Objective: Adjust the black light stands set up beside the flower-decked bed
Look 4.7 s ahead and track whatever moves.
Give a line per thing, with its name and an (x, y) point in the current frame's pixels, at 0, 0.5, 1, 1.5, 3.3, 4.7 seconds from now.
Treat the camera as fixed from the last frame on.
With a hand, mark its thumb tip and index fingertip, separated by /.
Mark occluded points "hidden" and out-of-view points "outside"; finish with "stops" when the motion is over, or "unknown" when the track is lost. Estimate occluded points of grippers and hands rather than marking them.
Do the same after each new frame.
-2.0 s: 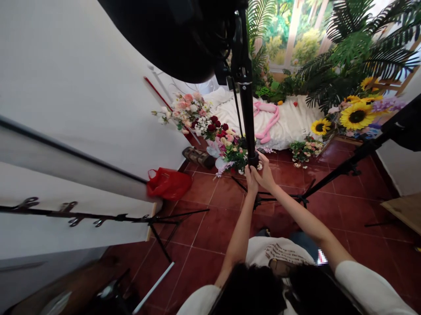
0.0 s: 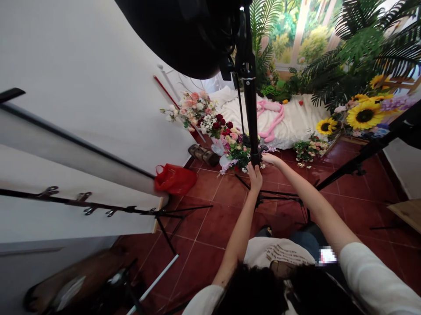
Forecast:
black light stand with dome reflector: (252, 127) (253, 125) (254, 126) (253, 136) stops
black light stand with red-striped lamp: (368, 152) (368, 152) (368, 152) (368, 152) (380, 145) (384, 137)
left hand: (255, 164)/(253, 160) (260, 164)/(256, 161) (261, 164)/(256, 161) (289, 181)/(280, 177) (365, 152)/(363, 158) (370, 150)/(359, 145)

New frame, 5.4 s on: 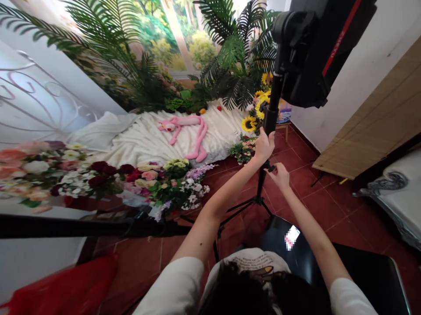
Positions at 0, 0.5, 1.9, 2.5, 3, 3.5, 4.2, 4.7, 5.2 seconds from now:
black light stand with dome reflector: (92, 227) (92, 227) (92, 227) (92, 227) (92, 227) (92, 227) (92, 227) (73, 208) (85, 198)
black light stand with red-striped lamp: (270, 124) (271, 124) (272, 123) (272, 124) (270, 125) (270, 130) (273, 144) stops
left hand: (273, 130)/(265, 125) (273, 130)/(267, 125) (273, 145)/(266, 140) (272, 147)/(266, 144) (272, 148)/(265, 145) (265, 179)/(265, 172) (148, 248)/(157, 239) (152, 230)/(160, 219) (157, 221)/(164, 217)
right hand: (266, 170)/(272, 169) (270, 162)/(272, 174) (269, 168)/(267, 172) (269, 168)/(266, 172) (270, 166)/(273, 177) (270, 167)/(270, 178) (259, 171)/(256, 181) (165, 207)/(174, 213) (171, 211)/(173, 213)

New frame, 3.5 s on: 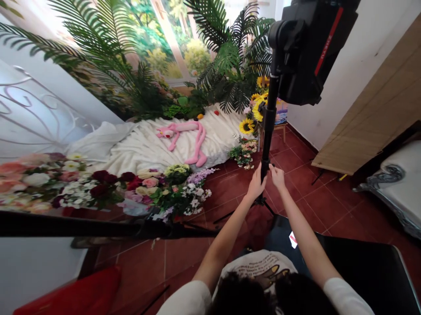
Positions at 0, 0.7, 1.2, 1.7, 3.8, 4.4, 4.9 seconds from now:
black light stand with dome reflector: (99, 227) (99, 227) (94, 206) (104, 196) (96, 204) (86, 205) (81, 203)
black light stand with red-striped lamp: (268, 129) (272, 142) stops
left hand: (267, 177)/(266, 170) (156, 250)/(164, 242) (161, 231)/(166, 221) (164, 222)/(170, 219) (164, 224)/(170, 219) (163, 224)/(168, 221) (162, 231)/(167, 223)
right hand: (270, 165)/(272, 176) (260, 169)/(258, 180) (170, 209)/(179, 215) (176, 213)/(178, 215) (174, 213)/(179, 218) (176, 244)/(171, 228) (167, 239)/(167, 222)

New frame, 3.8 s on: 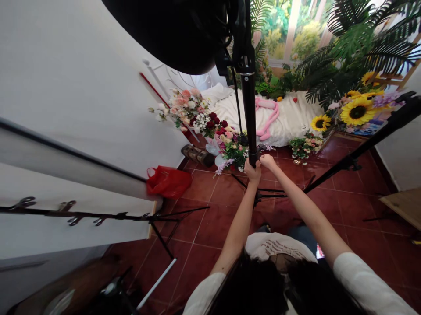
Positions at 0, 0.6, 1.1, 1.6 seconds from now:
left hand: (257, 160)/(255, 160) (257, 159)/(255, 161) (255, 163)/(254, 161) (249, 142)/(255, 144)
right hand: (257, 159)/(259, 164) (252, 178)/(251, 167) (249, 172)/(249, 162) (247, 174)/(251, 165)

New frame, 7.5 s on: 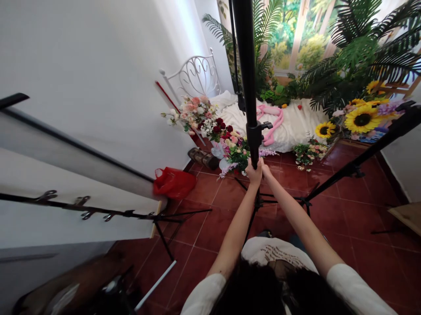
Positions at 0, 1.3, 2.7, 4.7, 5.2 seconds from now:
black light stand with red-striped lamp: (368, 152) (368, 152) (397, 131) (394, 130) (376, 145)
left hand: (259, 159)/(257, 160) (319, 161)/(313, 156) (367, 152)/(363, 161) (352, 150)/(358, 160) (343, 151)/(355, 156)

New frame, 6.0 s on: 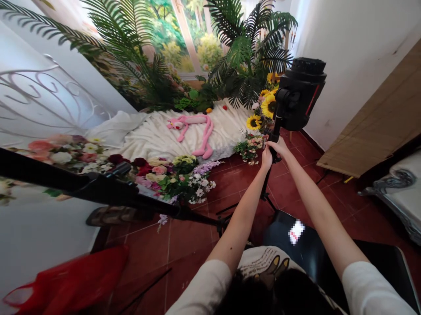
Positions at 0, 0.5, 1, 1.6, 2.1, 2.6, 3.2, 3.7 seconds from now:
right hand: (264, 141)/(265, 137) (276, 164)/(274, 158) (279, 164)/(275, 159) (292, 159)/(280, 158) (279, 170)/(274, 166) (278, 168)/(274, 162) stops

